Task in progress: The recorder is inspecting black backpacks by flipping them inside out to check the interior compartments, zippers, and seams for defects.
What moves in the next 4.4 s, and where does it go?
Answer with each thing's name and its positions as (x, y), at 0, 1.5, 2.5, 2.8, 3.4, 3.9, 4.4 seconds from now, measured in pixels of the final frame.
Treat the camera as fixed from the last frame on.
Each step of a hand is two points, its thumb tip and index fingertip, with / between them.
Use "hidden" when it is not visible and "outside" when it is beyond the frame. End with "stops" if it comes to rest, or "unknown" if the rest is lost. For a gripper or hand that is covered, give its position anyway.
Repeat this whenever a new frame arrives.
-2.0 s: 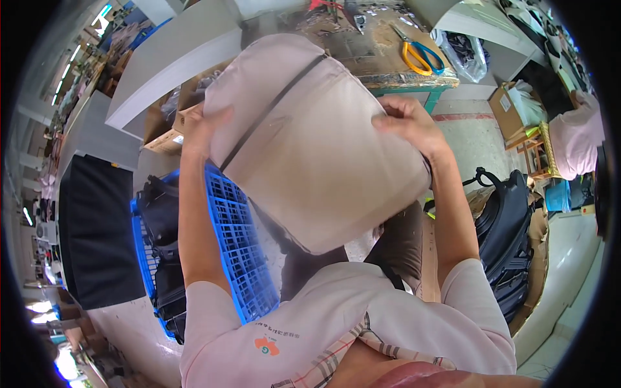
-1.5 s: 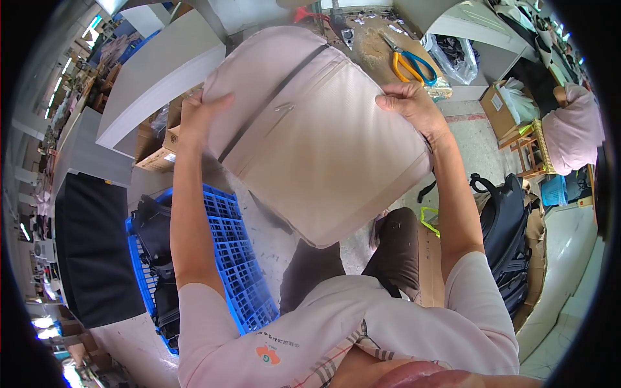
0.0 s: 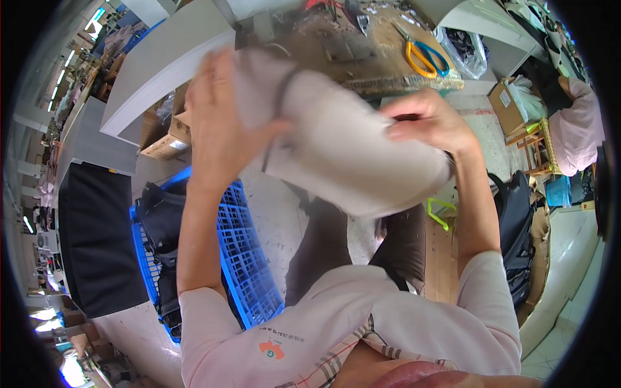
black backpack panel with pale lining: (335, 141) (298, 99) (316, 97) (290, 168) (164, 324) hidden hidden
black backpack panel with pale lining: (514, 223) (514, 223) (514, 223) (514, 223) (514, 223) (514, 223) (512, 236)
left hand: (271, 114)/(233, 56) (252, 143)/(251, 129) (281, 149)/(274, 133) (263, 187)/(280, 179) (163, 347)/(167, 337) (189, 242)/(179, 240) (308, 209)/(302, 189)
right hand: (387, 137)/(379, 124) (375, 72)/(376, 66) (410, 90)/(410, 84) (336, 201)/(334, 199) (358, 207)/(351, 189) (496, 305)/(496, 307) (492, 259)/(495, 271)

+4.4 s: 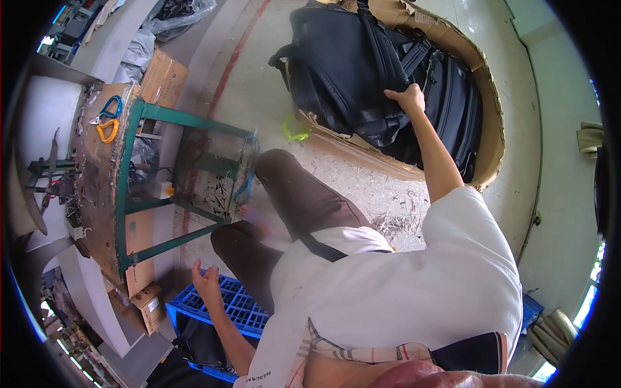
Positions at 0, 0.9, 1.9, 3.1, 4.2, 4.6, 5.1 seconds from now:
black backpack panel with pale lining: (344, 73) (208, 245) (130, 242) (143, 226) (207, 297) (153, 261) (152, 218)
left hand: (213, 268)/(199, 261) (161, 311)/(155, 298) (93, 307)/(91, 303) (106, 289)/(105, 281) (117, 349)/(106, 334) (72, 281)/(86, 297) (62, 245)/(64, 247)
right hand: (388, 92)/(408, 92) (224, 273)/(199, 250) (98, 207)/(98, 201) (120, 225)/(116, 214) (155, 292)/(159, 289) (167, 282)/(153, 257) (117, 197)/(124, 194)

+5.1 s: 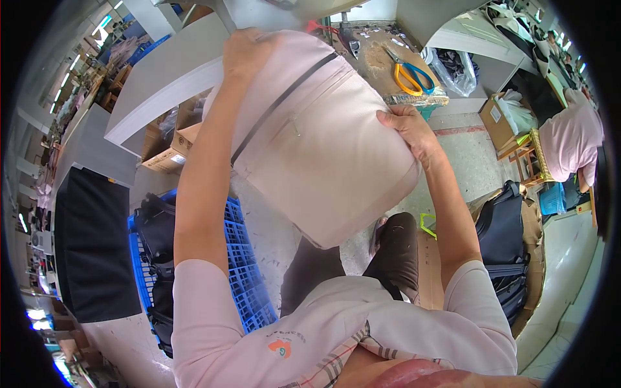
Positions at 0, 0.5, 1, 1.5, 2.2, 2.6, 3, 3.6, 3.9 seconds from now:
black backpack panel with pale lining: (315, 141) (325, 139) (324, 136) (324, 184) (225, 184) (285, 122) (297, 116) (293, 120) (298, 120)
left hand: (279, 40)/(266, 42) (298, 38)/(282, 41) (280, 37)/(268, 43) (325, 164)/(323, 121) (153, 235)/(151, 213) (229, 172)/(215, 147) (244, 156)/(234, 135) (239, 165)/(234, 147) (247, 162)/(242, 147)
right hand: (377, 115)/(374, 120) (386, 111)/(384, 116) (378, 97)/(379, 100) (334, 152)/(342, 142) (328, 222)/(326, 217) (375, 103)/(376, 99) (378, 95)/(380, 90) (366, 84)/(368, 84) (377, 86)/(381, 84)

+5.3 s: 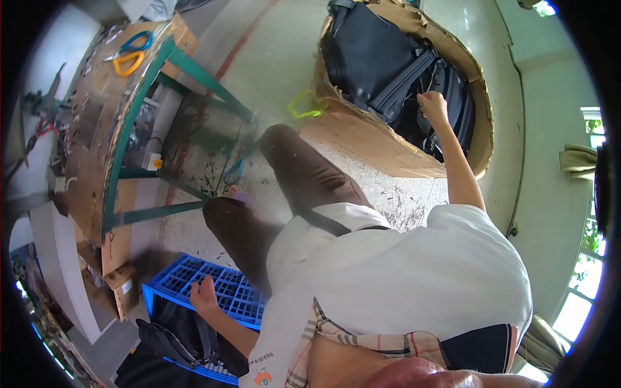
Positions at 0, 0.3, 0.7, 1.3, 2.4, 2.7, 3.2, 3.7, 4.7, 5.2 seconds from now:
black backpack panel with pale lining: (374, 60) (372, 59) (443, 69) (238, 234) (95, 206) (107, 208) (122, 224) (124, 200) (145, 286) (131, 219)
left hand: (194, 289)/(195, 284) (207, 247)/(193, 242) (220, 200)/(205, 181) (183, 305)/(166, 283) (40, 232)/(34, 210) (64, 238)/(53, 221) (126, 291)/(115, 283) (120, 265)/(117, 256) (147, 317)/(138, 309) (108, 296)/(100, 279)
right hand: (411, 93)/(416, 96) (383, 89)/(399, 97) (446, 86)/(440, 67) (302, 239)/(217, 205) (108, 147)/(109, 146) (123, 145)/(126, 144) (148, 195)/(137, 188) (106, 154)/(107, 161) (206, 320)/(171, 326) (162, 168)/(135, 152)

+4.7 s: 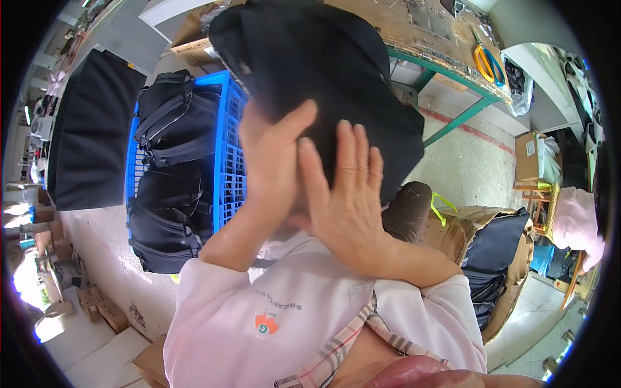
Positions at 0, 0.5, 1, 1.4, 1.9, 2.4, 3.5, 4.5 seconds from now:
black backpack panel with pale lining: (320, 97) (367, 77) (367, 63) (373, 60) (377, 70) (368, 99) (342, 52) (367, 52)
left hand: (308, 105)/(296, 87) (274, 38)/(277, 25) (298, 3)/outside outside outside (346, 54)/outside (246, 75)/(262, 54) (302, 69)/(310, 54)
right hand: (314, 185)/(305, 142) (474, 149)/(473, 116) (461, 94)/(461, 81) (468, 78)/(466, 70) (469, 103)/(465, 92) (430, 105)/(422, 74) (454, 83)/(450, 78) (468, 67)/(466, 63)

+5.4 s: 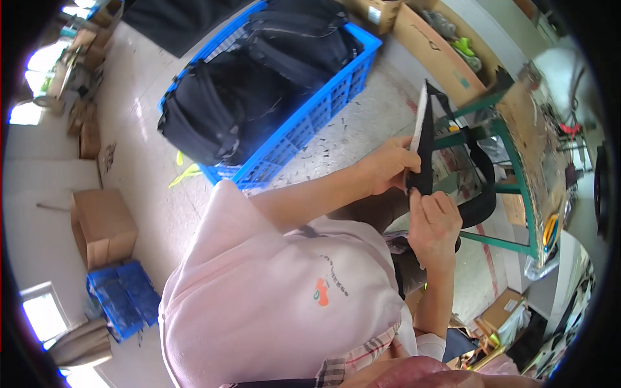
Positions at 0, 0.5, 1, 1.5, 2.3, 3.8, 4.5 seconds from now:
black backpack panel with pale lining: (425, 150) (279, 65) (307, 50) stops
black backpack panel with straps: hidden hidden (385, 382) (370, 380) (454, 301) (517, 165) (529, 156)
left hand: (420, 166)/(429, 149) (221, 69)/(221, 57) (349, 151)/(353, 145) (375, 172)/(382, 164) (451, 186)/(453, 195) (503, 87)/(506, 85) (493, 71)/(502, 79)
right hand: (418, 206)/(419, 191) (381, 195)/(385, 172) (396, 352)/(399, 353) (364, 360)/(367, 371) (380, 320)/(403, 312) (519, 195)/(518, 194) (527, 208)/(538, 205)

